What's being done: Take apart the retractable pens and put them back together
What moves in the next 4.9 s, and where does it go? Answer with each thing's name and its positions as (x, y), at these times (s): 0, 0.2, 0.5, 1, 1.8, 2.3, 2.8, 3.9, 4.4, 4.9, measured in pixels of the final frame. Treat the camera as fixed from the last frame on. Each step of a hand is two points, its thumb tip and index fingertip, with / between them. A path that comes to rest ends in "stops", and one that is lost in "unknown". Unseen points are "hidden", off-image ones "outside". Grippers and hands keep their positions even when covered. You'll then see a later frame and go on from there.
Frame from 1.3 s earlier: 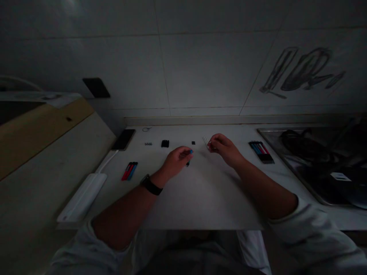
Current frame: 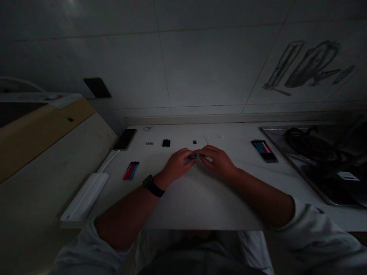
blue pen barrel: (193, 157) (193, 156) (189, 152) (194, 156) (204, 175) stops
black pen grip section: hidden hidden hidden hidden hidden hidden hidden (189, 144) (197, 148) (195, 150)
silver pen tip cone: hidden hidden hidden hidden hidden hidden (156, 132) (173, 139) (186, 148) (188, 150)
left hand: (196, 160)/(196, 158) (196, 160)/(197, 157) (193, 155)/(193, 151) (196, 158)/(194, 154) (151, 143)/(152, 138) (155, 137)/(155, 136) (154, 129)/(155, 130) (173, 139)/(173, 140) (187, 149)/(186, 149) (187, 150)/(187, 151)
right hand: (201, 157)/(193, 153) (202, 157)/(195, 152) (202, 156)/(197, 149) (198, 160)/(198, 157) (207, 176)/(205, 177) (201, 172)/(199, 168) (186, 153)/(182, 149) (190, 148)/(187, 145) (198, 150)/(196, 146) (196, 153)/(194, 150)

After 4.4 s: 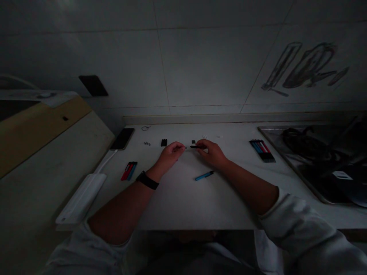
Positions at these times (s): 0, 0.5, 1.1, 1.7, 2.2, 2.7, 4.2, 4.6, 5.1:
black pen grip section: (196, 147) (194, 150) (193, 150) (193, 149) (193, 149) (190, 155) stops
silver pen tip cone: (185, 148) (186, 150) (186, 150) (185, 149) (186, 150) (184, 157) hidden hidden hidden
left hand: (186, 148)/(185, 149) (186, 150)/(185, 150) (186, 150)/(185, 152) (185, 150)/(184, 149) (185, 150)/(184, 150) (188, 158)/(189, 154) stops
right hand: (196, 150)/(195, 146) (195, 152)/(193, 150) (195, 151)/(193, 150) (195, 152)/(194, 149) (196, 153)/(194, 149) (194, 157)/(191, 154) (200, 145)/(197, 143) (205, 145)/(202, 143) (205, 145)/(202, 144)

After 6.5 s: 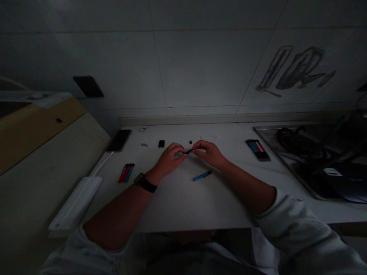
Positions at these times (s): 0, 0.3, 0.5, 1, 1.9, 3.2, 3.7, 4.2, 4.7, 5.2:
blue pen barrel: (202, 176) (202, 176) (202, 176) (202, 176) (202, 176) (202, 176) (202, 176) (202, 176) (200, 176) (205, 147)
black pen grip section: (188, 152) (187, 151) (185, 148) (186, 150) (186, 152) (186, 155) (184, 151) (184, 151) (181, 148) (182, 148)
white pen ink refill: hidden hidden (205, 145) (205, 145) (206, 146) (194, 153) (195, 148) (194, 149) (189, 144) (189, 144)
left hand: (186, 155)/(186, 154) (185, 153)/(185, 152) (184, 151)/(184, 150) (184, 152)/(185, 152) (184, 154)/(184, 154) (185, 157)/(184, 154) (184, 153)/(183, 151) (184, 153)/(183, 152) (180, 150)/(179, 149) (180, 150)/(180, 149)
right hand: (193, 151)/(193, 150) (197, 146)/(194, 143) (211, 139)/(208, 137) (212, 146)/(209, 145) (210, 155)/(208, 155) (196, 153)/(194, 154) (199, 150)/(197, 147) (198, 149)/(197, 146) (200, 178)/(198, 177) (204, 150)/(203, 148)

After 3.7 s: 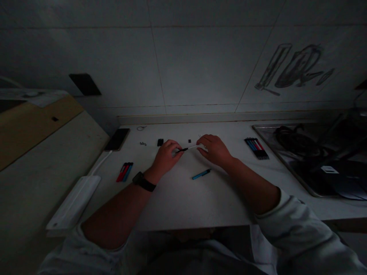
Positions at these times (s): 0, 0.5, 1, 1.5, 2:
blue pen barrel: (201, 174) (201, 174) (199, 174) (204, 146) (205, 145)
white pen ink refill: (194, 147) (193, 148) (187, 143) (188, 143) (191, 145)
right hand: (197, 149)/(196, 145) (197, 147)/(196, 144) (199, 176)/(197, 176) (203, 148)/(202, 147) (203, 147)/(200, 145)

